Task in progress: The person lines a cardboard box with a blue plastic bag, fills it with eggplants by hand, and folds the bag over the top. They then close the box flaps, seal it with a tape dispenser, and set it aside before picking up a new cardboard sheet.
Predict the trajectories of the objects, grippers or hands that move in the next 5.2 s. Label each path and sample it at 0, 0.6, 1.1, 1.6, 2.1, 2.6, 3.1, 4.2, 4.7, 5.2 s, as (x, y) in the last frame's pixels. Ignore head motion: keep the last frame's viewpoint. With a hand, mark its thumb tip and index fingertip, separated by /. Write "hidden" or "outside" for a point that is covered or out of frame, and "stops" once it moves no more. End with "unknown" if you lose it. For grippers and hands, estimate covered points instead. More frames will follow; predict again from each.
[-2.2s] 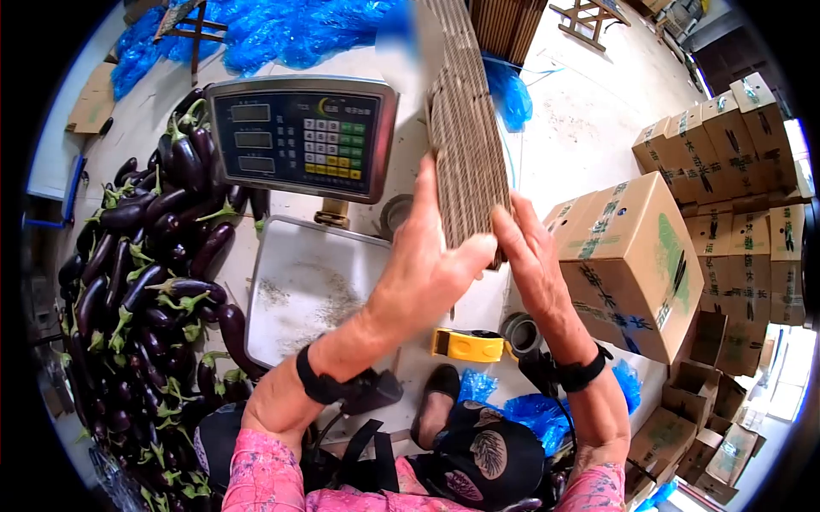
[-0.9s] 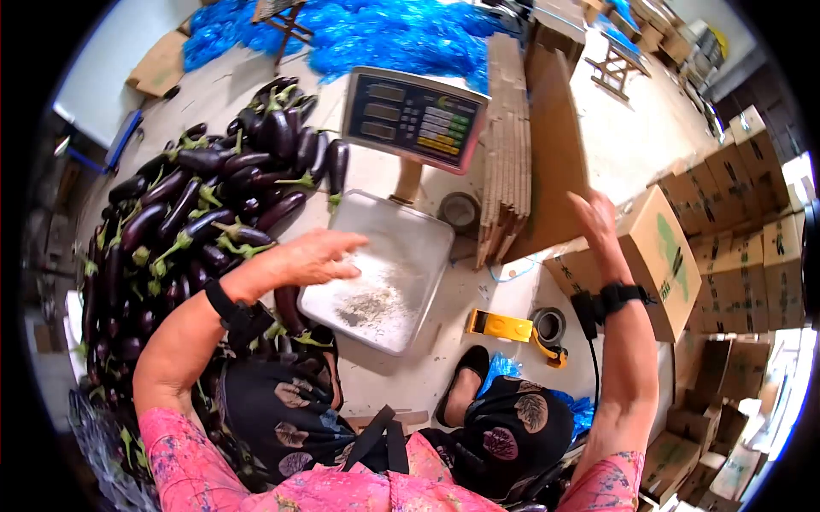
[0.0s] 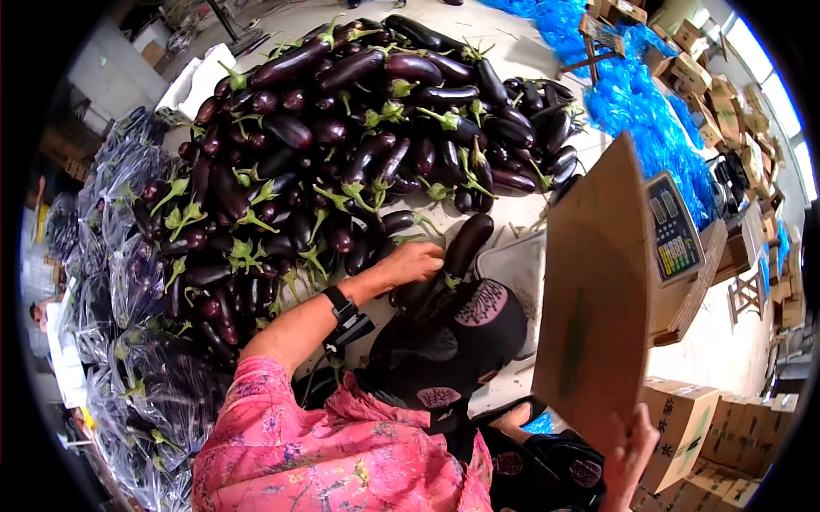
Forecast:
cardboard box with green print: (593, 294) (575, 286) (603, 292) (591, 307) (583, 310) (571, 308) (587, 303) (578, 307) (575, 309) (570, 315)
left hand: (442, 264)/(444, 257) (599, 168)/(577, 138) (605, 167)/(605, 152) (626, 239)/(635, 224) (596, 234)/(594, 203) (557, 160)/(553, 142) (602, 230)/(589, 199) (612, 237)/(613, 228) (620, 236)/(613, 229) (619, 235)/(615, 230)
right hand: (623, 419)/(626, 419) (602, 377)/(597, 351) (668, 362)/(669, 348) (626, 304)/(654, 278) (577, 311)/(580, 276) (580, 309)/(578, 273) (673, 319)/(682, 293) (620, 355)/(636, 320) (587, 419)/(604, 407) (590, 412)/(600, 408)

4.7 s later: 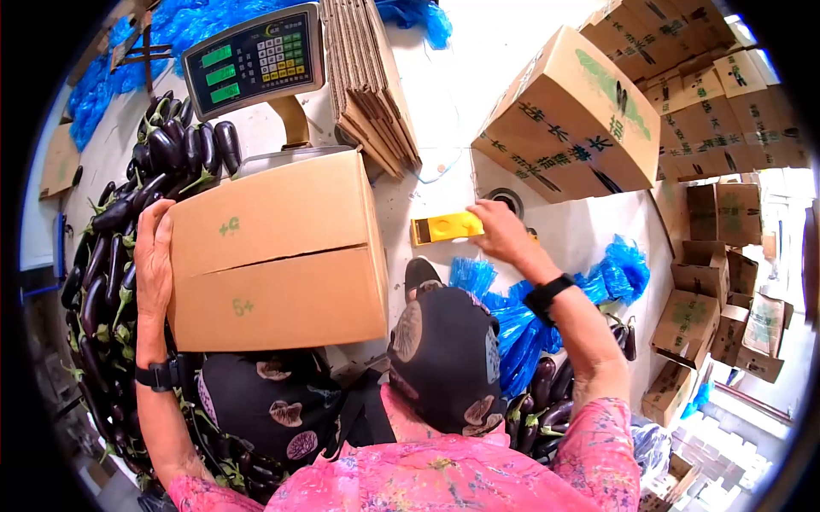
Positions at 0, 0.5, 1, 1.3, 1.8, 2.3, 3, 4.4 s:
cardboard box with green print: (275, 253) (280, 264) (274, 256) (263, 267) stops
yellow tape dispenser: (451, 228) (461, 221) (186, 178) (176, 259) (200, 242) (203, 246) (188, 263) (200, 264)
left hand: (166, 216)/(172, 207) (166, 216)/(172, 207) (158, 230)/(160, 214) (147, 235)/(146, 219) (115, 290)/(138, 284) (132, 296)/(148, 295) (136, 291)/(145, 296) (122, 286)/(128, 295)
right hand: (473, 238)/(470, 208) (464, 232)/(471, 211) (201, 321)/(211, 148) (202, 313)/(172, 231) (227, 299)/(192, 222) (227, 300)/(194, 217) (212, 316)/(181, 232) (224, 309)/(186, 229)

